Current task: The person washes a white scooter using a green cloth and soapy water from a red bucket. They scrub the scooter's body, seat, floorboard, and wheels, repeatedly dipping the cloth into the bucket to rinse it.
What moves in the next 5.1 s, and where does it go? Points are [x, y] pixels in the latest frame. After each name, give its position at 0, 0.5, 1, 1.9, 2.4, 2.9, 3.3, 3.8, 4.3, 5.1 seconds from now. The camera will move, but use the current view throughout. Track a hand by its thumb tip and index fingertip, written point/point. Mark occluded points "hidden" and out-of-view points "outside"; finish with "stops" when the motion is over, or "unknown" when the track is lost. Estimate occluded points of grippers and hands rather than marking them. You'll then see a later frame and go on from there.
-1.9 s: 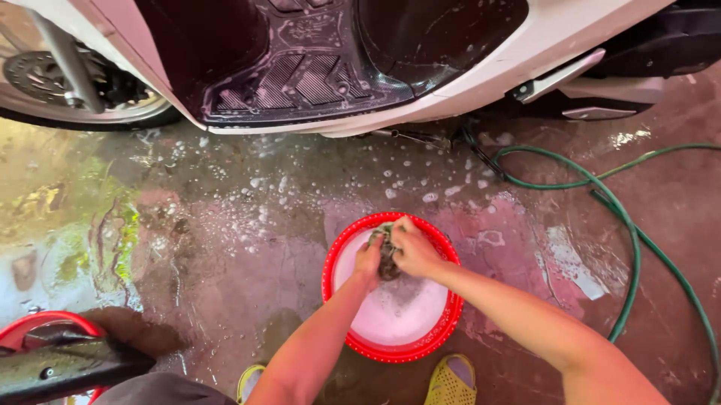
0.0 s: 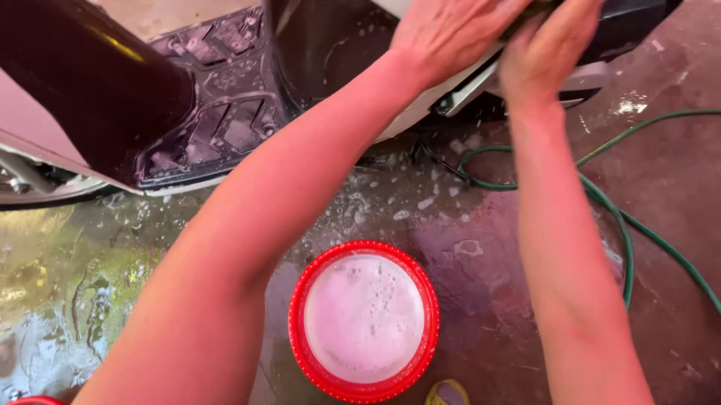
green cloth: [530, 13] [410, 75] [392, 167] [373, 267] [443, 271] [610, 143] outside outside outside outside
red bucket of soapy water: [364, 322] [364, 322] [364, 322] [364, 322] [427, 294] [542, 244] [555, 244] stops
right hand: [540, 15]/outside [402, 29]/outside unknown

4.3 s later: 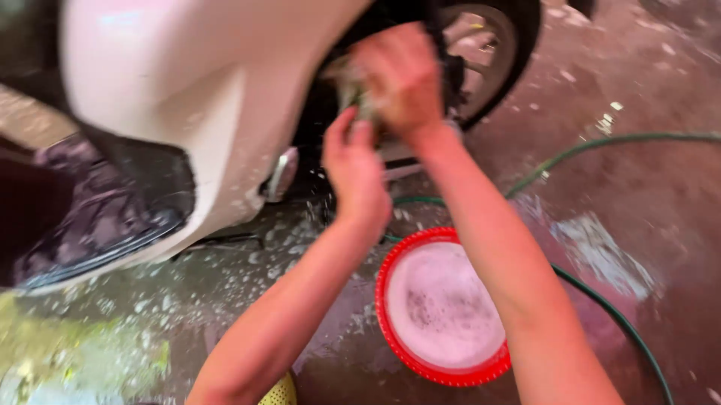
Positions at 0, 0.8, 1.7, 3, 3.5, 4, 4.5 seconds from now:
green cloth: [358, 90] [405, 95] [423, 156] [442, 147] [465, 126] [470, 102] [453, 11]
left hand: [363, 127]/[355, 111] [385, 91]/[385, 81] [398, 184]/[409, 155] [424, 183]/[431, 141] [399, 166]/[422, 147] [423, 126]/[433, 80] [420, 124]/[430, 78]
right hand: [360, 62]/[360, 55] [406, 73]/[409, 91] [408, 158]/[417, 148] [426, 146]/[442, 131] [475, 133]/[478, 113] [471, 117]/[470, 97] [451, 20]/outside

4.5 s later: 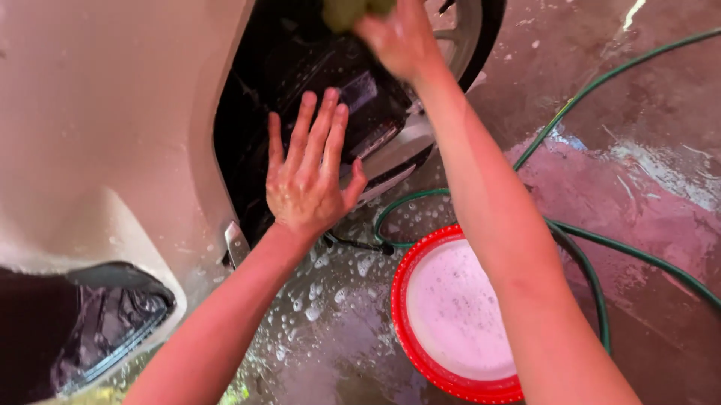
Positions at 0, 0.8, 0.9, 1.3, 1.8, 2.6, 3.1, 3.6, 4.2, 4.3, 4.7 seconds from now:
green cloth: [354, 11] [386, 21] [366, 5] [377, 18] [364, 10] [265, 115] [317, 149] [278, 223] [294, 246] [352, 210] [291, 245]
left hand: [355, 157]/[344, 107] [340, 160]/[332, 106] [340, 161]/[331, 106] [341, 161]/[333, 107] [339, 161]/[330, 107] [337, 168]/[332, 137] [290, 225]/[278, 210] [296, 248]/[285, 222] [291, 243]/[285, 244] [316, 228]/[321, 224] [268, 245]/[305, 223]
right hand: [352, 26]/outside [373, 43]/[366, 27] [349, 27]/outside [363, 28]/[355, 22] [357, 26]/outside [277, 127]/[249, 57] [319, 143]/[312, 117] [301, 230]/[290, 224] [315, 245]/[298, 241] [350, 232]/[347, 198] [295, 241]/[290, 233]

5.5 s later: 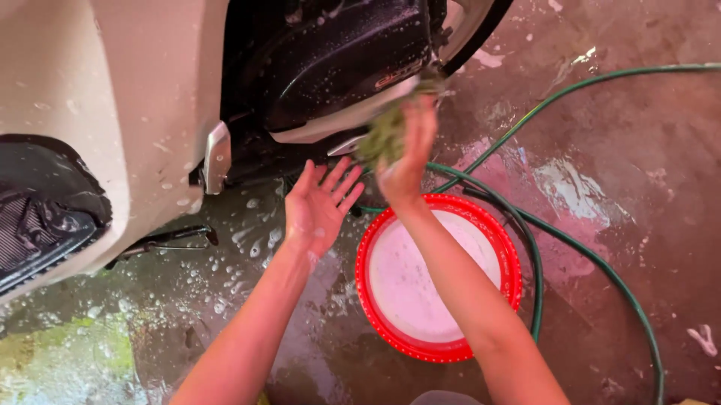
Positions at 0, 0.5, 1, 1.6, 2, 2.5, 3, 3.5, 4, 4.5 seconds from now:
green cloth: [389, 133] [379, 145] [423, 210] [452, 247] [485, 203] [510, 180] [504, 175] outside outside outside
red bucket of soapy water: [438, 278] [438, 278] [438, 278] [426, 277] [475, 229] [507, 199] [507, 215] stops
left hand: [308, 160]/[327, 162] [331, 167]/[342, 163] [392, 221]/[394, 210] [408, 271]/[409, 241] [442, 239]/[441, 215] [478, 204]/[479, 185] [496, 169]/[487, 167] outside outside [481, 10]/[489, 5]
right hand: [388, 134]/[401, 108] [405, 134]/[404, 146] [418, 202]/[439, 188] [463, 258]/[449, 239] [498, 222]/[478, 197] [521, 194]/[513, 167] [515, 185]/[503, 161] outside outside outside

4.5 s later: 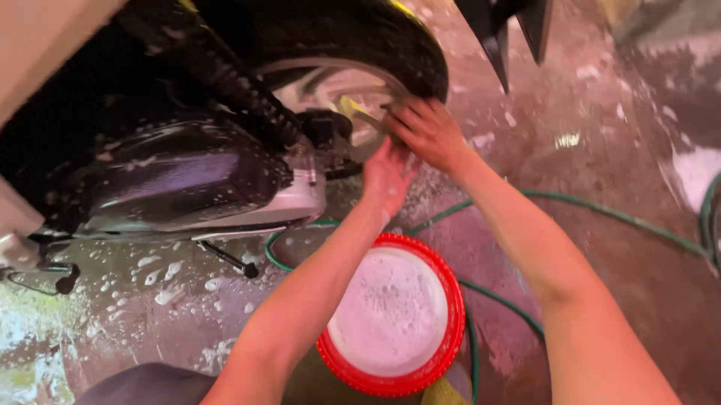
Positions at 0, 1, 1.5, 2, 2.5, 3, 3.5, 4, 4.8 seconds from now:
green cloth: [399, 121] [347, 63] [353, 86] [363, 106] [367, 102] [381, 125] [339, 114] [357, 138] [331, 173]
scooter rear wheel: [340, 99] [340, 99] [340, 99] [340, 99] [340, 99] [359, 88] [357, 92] [351, 106] [355, 112]
left hand: [387, 134]/[401, 129] [351, 98]/[372, 90] [358, 114]/[366, 98] [358, 139]/[379, 130] [404, 124]/[391, 108] [355, 65]/[357, 32] [321, 24]/outside [345, 43]/[360, 29] [332, 91]/[341, 6]
right hand: [390, 128]/[387, 119] [350, 102]/[329, 80] [357, 106]/[339, 85] [372, 120]/[354, 107] [363, 115]/[353, 100] [390, 117]/[367, 94] [352, 99]/[334, 85] [371, 131]/[356, 88] [347, 158]/[332, 131]

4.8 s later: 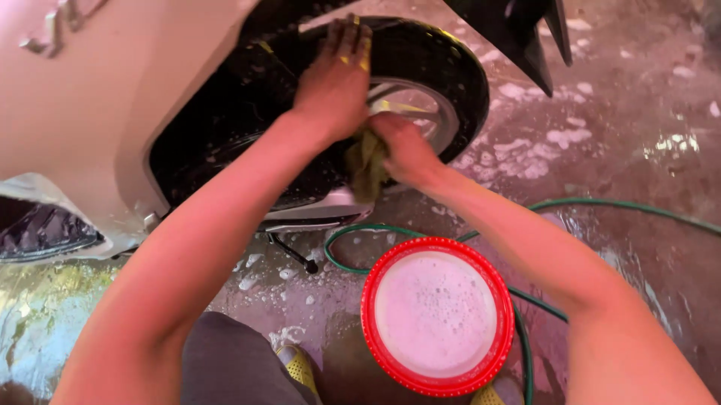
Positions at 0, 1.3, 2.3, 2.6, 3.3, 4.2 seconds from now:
green cloth: [367, 163] [351, 145] [368, 168] [418, 180] [432, 124] [427, 127]
left hand: [365, 96]/[366, 28] [361, 180]/[359, 179] [377, 202]/[377, 206] [406, 204]/[402, 198] [437, 125]/[417, 135] [435, 124]/[415, 135]
right hand: [381, 150]/[367, 128] [366, 158]/[352, 132] [388, 191]/[369, 171] [427, 176]/[425, 152] [470, 107]/[479, 99] [450, 120]/[477, 93]

